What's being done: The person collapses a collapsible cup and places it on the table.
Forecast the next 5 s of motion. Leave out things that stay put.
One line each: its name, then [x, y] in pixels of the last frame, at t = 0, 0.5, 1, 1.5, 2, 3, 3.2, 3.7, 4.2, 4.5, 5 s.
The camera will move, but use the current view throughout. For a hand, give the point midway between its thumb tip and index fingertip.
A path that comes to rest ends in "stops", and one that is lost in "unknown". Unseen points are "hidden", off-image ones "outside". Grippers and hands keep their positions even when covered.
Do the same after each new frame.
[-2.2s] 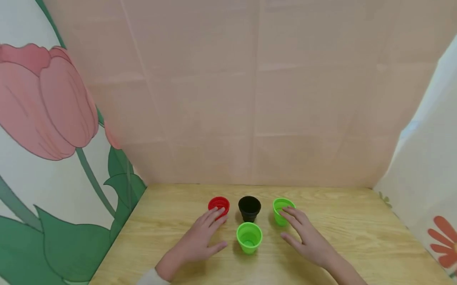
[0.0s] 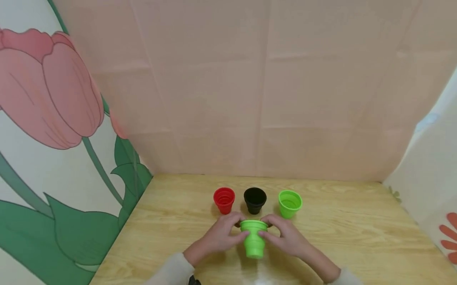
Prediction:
green collapsible cup: [254, 237] [255, 234] [256, 228] [256, 226] [252, 221] stops
left hand: [256, 230] [258, 227] [260, 223] [258, 222] [255, 216] [253, 218] [253, 218] [253, 217] [256, 222] stops
right hand: [267, 230] [268, 228] [269, 223] [270, 221] [268, 216] [266, 219] stops

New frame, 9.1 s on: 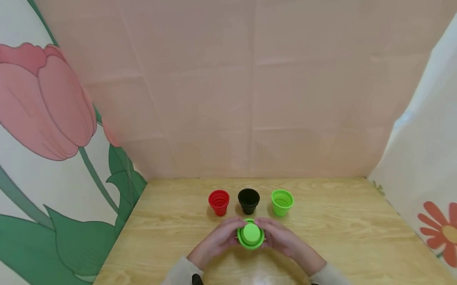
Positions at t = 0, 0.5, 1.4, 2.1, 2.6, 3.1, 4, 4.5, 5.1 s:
green collapsible cup: [251, 234] [251, 233] [255, 229] [254, 225] [257, 224] [254, 230] [254, 222] [248, 222] [249, 221]
left hand: [257, 225] [257, 224] [258, 222] [257, 220] [258, 217] [259, 222] [257, 215] [253, 218] [253, 216]
right hand: [260, 226] [262, 226] [265, 221] [267, 217] [269, 218] [265, 223] [266, 213] [262, 215] [263, 215]

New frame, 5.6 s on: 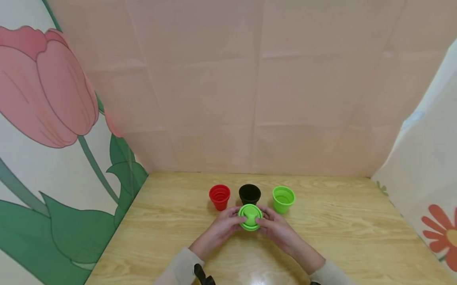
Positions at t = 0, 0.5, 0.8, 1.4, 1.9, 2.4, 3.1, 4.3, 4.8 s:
green collapsible cup: [250, 218] [251, 219] [250, 218] [250, 219] [252, 219] [253, 220] [251, 223] [255, 218] [259, 221]
left hand: [255, 214] [257, 216] [257, 216] [258, 217] [257, 216] [257, 217] [253, 220] [256, 223] [258, 228]
right hand: [263, 214] [263, 215] [262, 216] [262, 217] [264, 215] [268, 215] [266, 217] [273, 215] unknown

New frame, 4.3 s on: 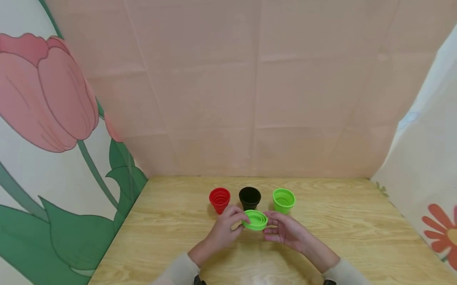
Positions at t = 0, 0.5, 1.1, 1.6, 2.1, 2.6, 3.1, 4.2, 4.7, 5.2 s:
green collapsible cup: [255, 220] [259, 223] [266, 224] [275, 228] [286, 230] [295, 232] [303, 235] stops
left hand: [256, 225] [259, 229] [265, 219] [275, 225] [285, 227] [295, 230] [303, 232] [301, 231] [287, 227] [267, 221]

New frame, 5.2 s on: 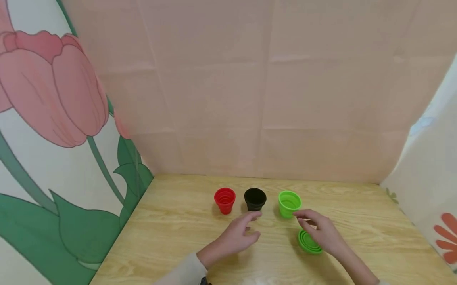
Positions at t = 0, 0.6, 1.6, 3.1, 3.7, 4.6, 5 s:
red collapsible cup: [225, 200] [225, 200] [225, 200] [230, 217] [244, 220] [253, 218] [256, 218]
left hand: [271, 223] [242, 218] [230, 200] [235, 208] [245, 215] [255, 211] [258, 214]
right hand: [304, 218] [274, 215] [241, 206] [242, 208] [256, 213] [266, 214] [270, 214]

